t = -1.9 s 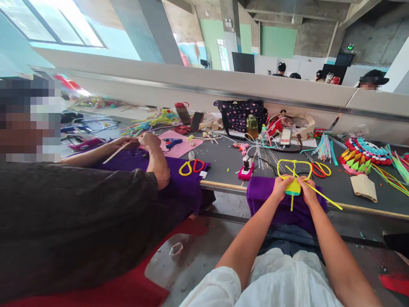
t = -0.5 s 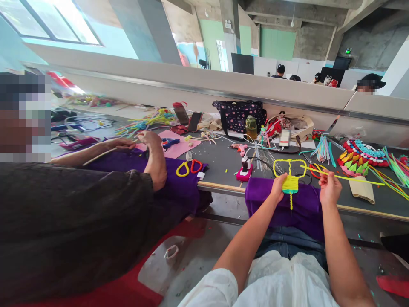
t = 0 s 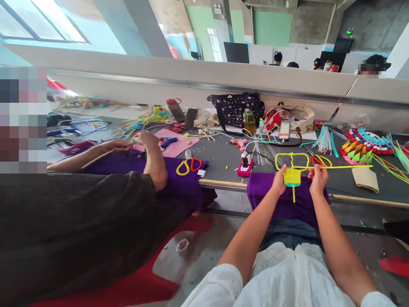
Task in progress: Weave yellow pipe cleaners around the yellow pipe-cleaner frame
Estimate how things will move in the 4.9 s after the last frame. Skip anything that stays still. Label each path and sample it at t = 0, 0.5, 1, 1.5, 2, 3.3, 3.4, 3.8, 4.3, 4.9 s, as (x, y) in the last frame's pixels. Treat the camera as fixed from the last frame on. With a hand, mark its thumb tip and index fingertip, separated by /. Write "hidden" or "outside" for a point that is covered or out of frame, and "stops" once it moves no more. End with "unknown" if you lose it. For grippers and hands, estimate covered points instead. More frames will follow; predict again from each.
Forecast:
yellow pipe-cleaner frame with woven yellow and teal panel: (292, 174) (292, 173) (287, 149) (283, 141) (282, 137) (284, 138) stops
long yellow pipe cleaner: (332, 168) (325, 171) (321, 146) (311, 135) (306, 133) (306, 134) stops
left hand: (287, 165)/(294, 169) (286, 163)/(294, 168) (280, 139)/(288, 144) (278, 132)/(282, 136) (280, 132)/(283, 134) (285, 134)/(282, 136) stops
right hand: (317, 165)/(316, 167) (317, 165)/(316, 168) (308, 144)/(308, 147) (303, 133)/(303, 134) (301, 133)/(301, 136) (297, 134)/(298, 138) (296, 134)/(297, 138) (294, 135)/(295, 139) (294, 135)/(295, 139) (291, 136)/(291, 141)

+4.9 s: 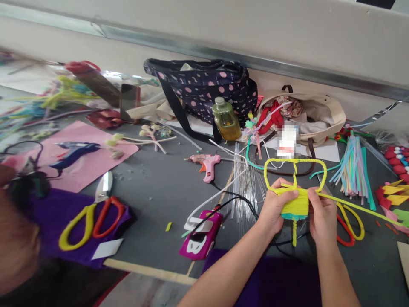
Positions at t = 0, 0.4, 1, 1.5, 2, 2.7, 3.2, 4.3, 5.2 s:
long yellow pipe cleaner: (348, 204) (353, 203) (358, 200) (355, 199) (352, 197) (353, 201) (353, 200) (346, 200) (347, 200)
left hand: (301, 193)/(290, 190) (301, 192)/(296, 185) (298, 189)/(294, 176) (300, 191)/(296, 181) (303, 193)/(300, 184) (302, 192)/(297, 183) (300, 190)/(296, 182) (300, 190)/(296, 185) (296, 186)/(291, 188)
right hand: (311, 190)/(309, 192) (316, 190)/(312, 191) (341, 189)/(333, 187) (338, 190)/(332, 189) (330, 189)/(325, 189) (353, 196)/(345, 198) (344, 194)/(338, 196) (325, 189)/(321, 192) (320, 191)/(319, 191)

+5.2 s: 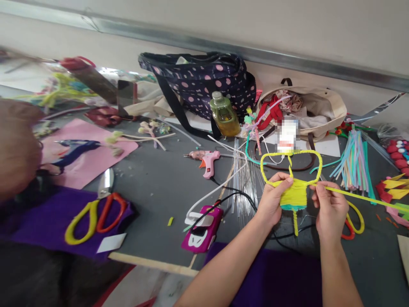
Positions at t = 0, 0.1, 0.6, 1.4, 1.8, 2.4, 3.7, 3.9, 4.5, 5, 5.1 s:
left hand: (295, 180)/(290, 182) (294, 179)/(289, 181) (294, 179)/(289, 180) (297, 183)/(294, 172) (298, 184)/(294, 172) (301, 187)/(299, 178) (299, 185)/(294, 183) (297, 183)/(292, 183) (299, 184)/(296, 180) (297, 184)/(292, 183) (297, 183)/(292, 183)
right hand: (319, 185)/(318, 185) (318, 185)/(317, 186) (318, 186)/(316, 186) (320, 186)/(318, 185) (329, 183)/(325, 185) (326, 183)/(320, 186) (322, 184)/(317, 185) (320, 185)/(316, 185) (314, 186)/(314, 188) stops

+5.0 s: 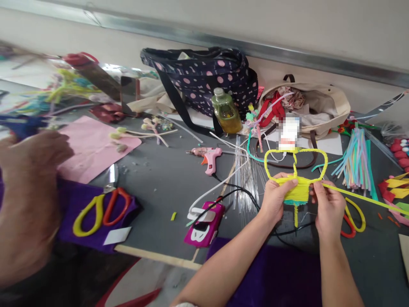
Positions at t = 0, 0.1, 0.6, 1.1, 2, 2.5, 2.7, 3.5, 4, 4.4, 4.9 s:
yellow pipe-cleaner frame with woven yellow and teal panel: (297, 186) (296, 186) (297, 187) (297, 186) (300, 189) (299, 188) (300, 188) (290, 181) (286, 177) stops
long yellow pipe cleaner: (348, 194) (348, 193) (350, 193) (361, 198) (352, 192) (353, 195) (353, 190) (342, 185) (345, 178) (338, 178) (348, 181)
left hand: (299, 181)/(293, 181) (299, 181)/(293, 180) (300, 181)/(296, 179) (299, 181)/(295, 175) (302, 185)/(298, 174) (303, 185)/(297, 180) (303, 185)/(296, 181) (293, 177)/(286, 175) (288, 173)/(282, 171) (289, 173)/(285, 170) (290, 173)/(286, 166)
right hand: (316, 182)/(315, 185) (316, 182)/(314, 185) (317, 182)/(316, 185) (358, 191)/(353, 197) (327, 183)/(325, 186) (327, 183)/(324, 185) (327, 182)/(326, 184) (311, 177)/(312, 180) (306, 169)/(308, 171) (308, 169)/(308, 172) (313, 171)/(313, 172)

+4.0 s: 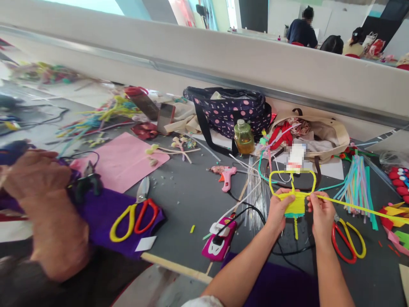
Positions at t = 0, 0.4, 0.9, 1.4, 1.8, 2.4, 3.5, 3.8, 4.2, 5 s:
yellow pipe-cleaner frame with woven yellow and teal panel: (295, 200) (296, 200) (297, 199) (298, 203) (297, 202) (295, 201) (295, 199) (295, 201) (297, 202) (300, 210)
long yellow pipe cleaner: (345, 204) (339, 203) (347, 207) (340, 202) (337, 200) (324, 198) (327, 201) (334, 207) (335, 211) (339, 223)
left hand: (296, 196)/(291, 194) (297, 197)/(293, 192) (298, 196)/(294, 189) (301, 199)/(297, 195) (301, 200)/(296, 195) (301, 200)/(292, 192) (299, 199)/(293, 187) (299, 199)/(296, 192) (300, 201)/(298, 190) (304, 203)/(303, 198)
right hand: (311, 193)/(313, 194) (313, 193)/(313, 195) (317, 195)/(318, 196) (316, 194)/(316, 195) (315, 194)/(316, 196) (302, 200)/(303, 201) (294, 192)/(295, 198) (299, 194)/(300, 198) (304, 195)/(303, 197) (307, 201)/(306, 206)

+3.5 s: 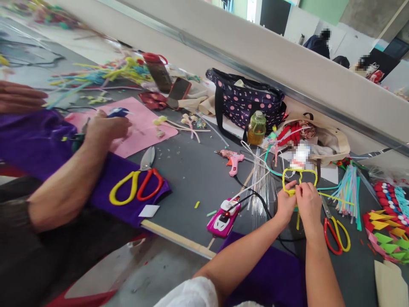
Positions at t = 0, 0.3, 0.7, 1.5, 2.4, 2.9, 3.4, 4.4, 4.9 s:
yellow pipe-cleaner frame with woven yellow and teal panel: (298, 192) (299, 193) (300, 195) (302, 202) (299, 198) (296, 193) (300, 198) (299, 204) (298, 204)
long yellow pipe cleaner: (327, 196) (333, 202) (333, 206) (335, 217) (339, 221) (351, 195) (342, 245) (340, 244) (327, 244)
left hand: (303, 191)/(297, 182) (304, 191)/(300, 186) (304, 193)/(301, 185) (308, 195)/(306, 192) (304, 191)/(301, 190) (299, 184)/(295, 183) (305, 191)/(301, 190) (303, 204)/(306, 199) (301, 203)/(304, 200)
right hand: (299, 185)/(298, 191) (304, 187)/(303, 191) (307, 189)/(305, 191) (309, 195)/(307, 199) (308, 196)/(305, 193) (309, 194)/(308, 190) (308, 197)/(305, 191) (308, 198)/(303, 198) (306, 196)/(302, 198)

